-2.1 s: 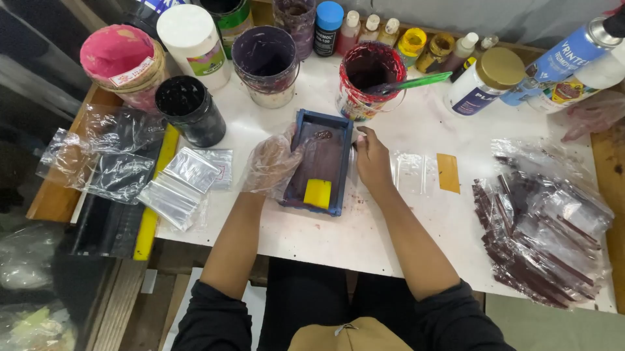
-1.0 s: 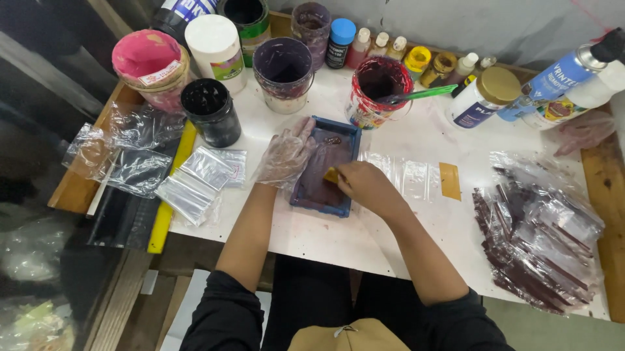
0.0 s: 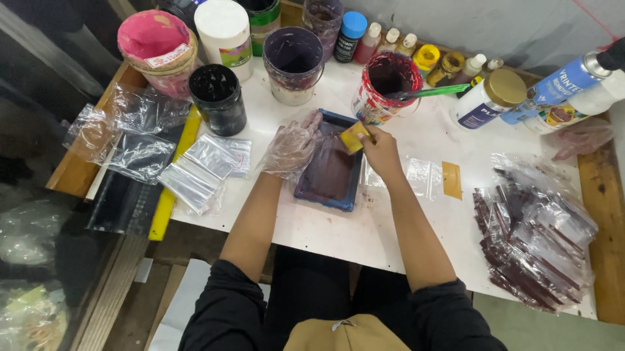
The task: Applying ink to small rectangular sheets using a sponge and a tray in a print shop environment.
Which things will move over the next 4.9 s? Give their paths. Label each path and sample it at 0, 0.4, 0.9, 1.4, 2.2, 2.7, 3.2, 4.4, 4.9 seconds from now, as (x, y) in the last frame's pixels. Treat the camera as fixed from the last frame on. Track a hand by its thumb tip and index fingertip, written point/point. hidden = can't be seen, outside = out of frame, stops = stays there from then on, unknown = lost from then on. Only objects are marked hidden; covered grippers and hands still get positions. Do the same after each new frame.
yellow sponge squeegee: (353, 137) (333, 142) (339, 142) (355, 139) (340, 141) (344, 134) (338, 136) (334, 142) (330, 181)
right hand: (360, 133)/(361, 127) (339, 154)/(336, 147) (346, 150)/(340, 145) (361, 138)/(361, 132) (346, 145)/(344, 141) (353, 139)/(349, 136) (346, 139)/(342, 137) (340, 146)/(336, 145) (343, 185)/(335, 185)

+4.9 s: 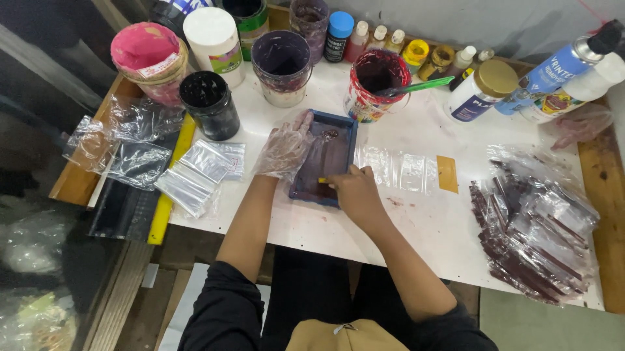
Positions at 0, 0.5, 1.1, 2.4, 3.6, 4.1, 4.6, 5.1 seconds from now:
blue screen-printing frame: (323, 159) (323, 161) (323, 159) (323, 158) (323, 158) (329, 158) (319, 157) (287, 157)
yellow sponge squeegee: (325, 180) (329, 147) (329, 171) (323, 179) (325, 196) (328, 195) (328, 195) (295, 204)
left hand: (308, 139)/(313, 114) (310, 141)/(312, 115) (309, 139)/(313, 115) (309, 139)/(313, 114) (309, 132)/(304, 112) (311, 159)/(299, 160) (293, 159)/(285, 171) (263, 170)/(253, 180)
right hand: (336, 184)/(329, 184) (335, 153)/(332, 152) (338, 174)/(334, 171) (332, 183)/(329, 183) (330, 209)/(327, 196) (358, 183)/(363, 160) (358, 184)/(358, 165) (359, 186)/(359, 165)

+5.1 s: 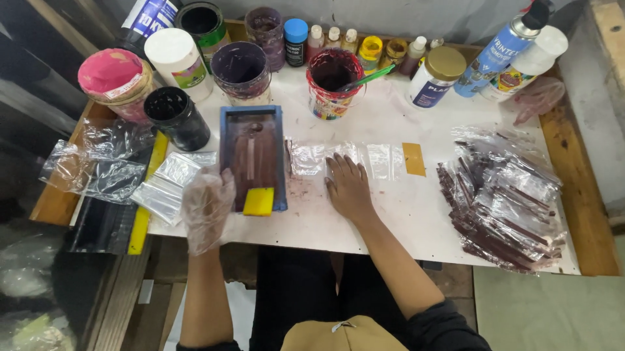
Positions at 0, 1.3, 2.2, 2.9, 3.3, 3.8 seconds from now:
blue screen-printing frame: (252, 159) (224, 186) (233, 193) (234, 200) (235, 200) (240, 199)
yellow sponge squeegee: (259, 201) (231, 237) (239, 243) (236, 252) (237, 249) (241, 249)
left hand: (229, 173)/(221, 183) (197, 209)/(192, 207) (211, 215)/(200, 217) (208, 219)/(202, 225) (211, 217)/(205, 226) (214, 216)/(208, 221)
right hand: (327, 180)/(326, 160) (298, 178)/(298, 168) (290, 178)/(296, 144) (291, 137)/(290, 135) (296, 133)/(292, 129) (317, 149)/(312, 141)

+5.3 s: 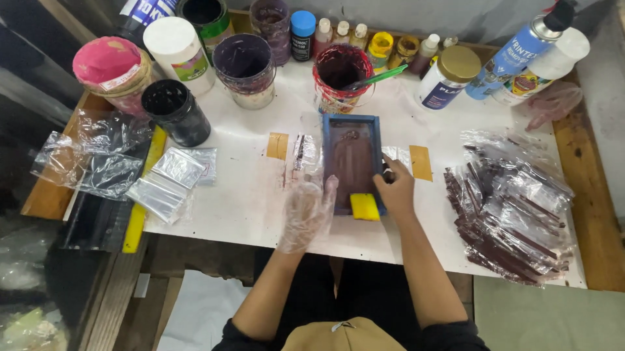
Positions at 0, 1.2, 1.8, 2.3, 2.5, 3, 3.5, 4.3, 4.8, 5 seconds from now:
blue screen-printing frame: (353, 164) (371, 158) (368, 161) (372, 159) (378, 157) (441, 158) (453, 167) (451, 169) (462, 172) (456, 172)
yellow sponge squeegee: (364, 206) (379, 200) (376, 201) (377, 199) (384, 197) (449, 207) (455, 219) (447, 219) (456, 223) (450, 224)
left hand: (340, 180)/(323, 186) (297, 169)/(290, 173) (303, 170)/(293, 171) (298, 166)/(290, 172) (296, 166)/(287, 169) (282, 179)/(274, 164) (280, 179)/(274, 174) (299, 167)/(287, 170) (293, 171)/(286, 173) (286, 177)/(284, 168)
right hand: (378, 177)/(383, 154) (397, 171)/(403, 150) (394, 173)/(399, 151) (396, 172)/(404, 150) (403, 169)/(410, 148) (469, 173)/(476, 158) (481, 183)/(489, 168) (475, 190)/(486, 174) (485, 196)/(498, 178) (482, 195)/(497, 179)

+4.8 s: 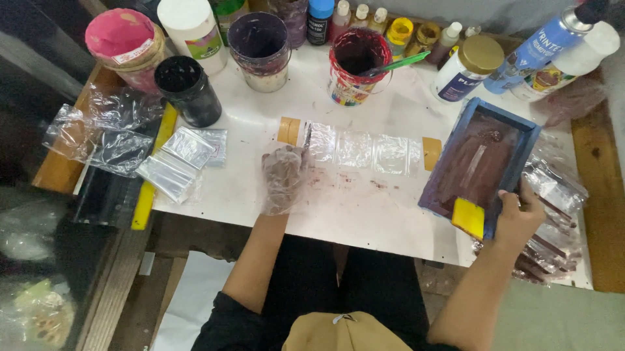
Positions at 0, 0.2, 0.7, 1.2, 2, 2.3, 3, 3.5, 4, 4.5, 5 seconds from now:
blue screen-printing frame: (479, 166) (473, 166) (414, 167) (412, 168) (407, 172) stops
yellow sponge squeegee: (469, 217) (463, 218) (407, 213) stops
left hand: (305, 158)/(298, 158) (297, 163)/(296, 154) (313, 159)/(304, 156) (309, 150)/(301, 156) (311, 126)/(312, 129) (311, 122)/(307, 124) (308, 127)/(306, 126) (319, 134)/(314, 126) (304, 161)/(301, 154) (310, 151)/(301, 156) (296, 147)/(292, 157)
right hand: (502, 192)/(516, 174) (498, 190)/(515, 175) (429, 193)/(447, 172) stops

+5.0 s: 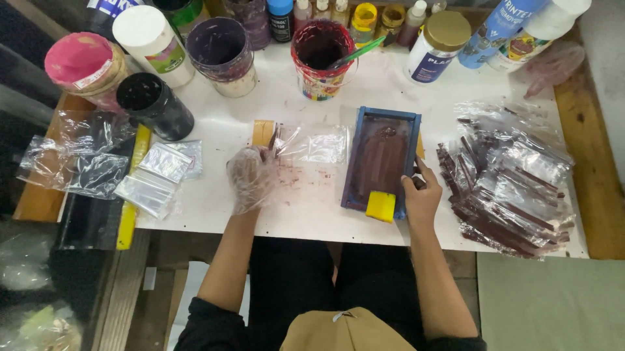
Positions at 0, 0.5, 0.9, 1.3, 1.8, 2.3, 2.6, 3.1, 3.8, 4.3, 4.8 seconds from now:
blue screen-printing frame: (382, 162) (381, 162) (382, 162) (381, 162) (383, 162) (382, 161) (383, 161) (382, 161) (371, 165) (312, 148) (307, 150)
yellow sponge squeegee: (381, 206) (380, 206) (380, 205) (381, 206) (381, 206) (381, 205) (381, 206) (380, 206) (372, 209) (321, 190) (311, 187)
small clear plastic bag with ink stripe: (290, 142) (288, 142) (289, 143) (292, 144) (292, 144) (287, 142) (288, 143) (290, 143) (289, 145) (273, 139) (273, 139)
left hand: (267, 150)/(266, 161) (265, 156)/(259, 161) (269, 165)/(268, 157) (275, 167)/(275, 150) (285, 159)/(271, 152) (266, 148)/(260, 155) (261, 147)/(258, 148) (269, 157)/(267, 148) (289, 159)/(274, 153) (280, 159)/(273, 168) (287, 166)/(272, 159)
right hand: (404, 179)/(416, 156) (403, 179)/(417, 157) (403, 180)/(416, 157) (403, 180)/(416, 156) (404, 179)/(417, 156) (404, 179)/(417, 156) (403, 180)/(416, 156) (403, 180)/(415, 157) (393, 182)/(406, 160) (336, 162)/(341, 143) (329, 161)/(337, 143)

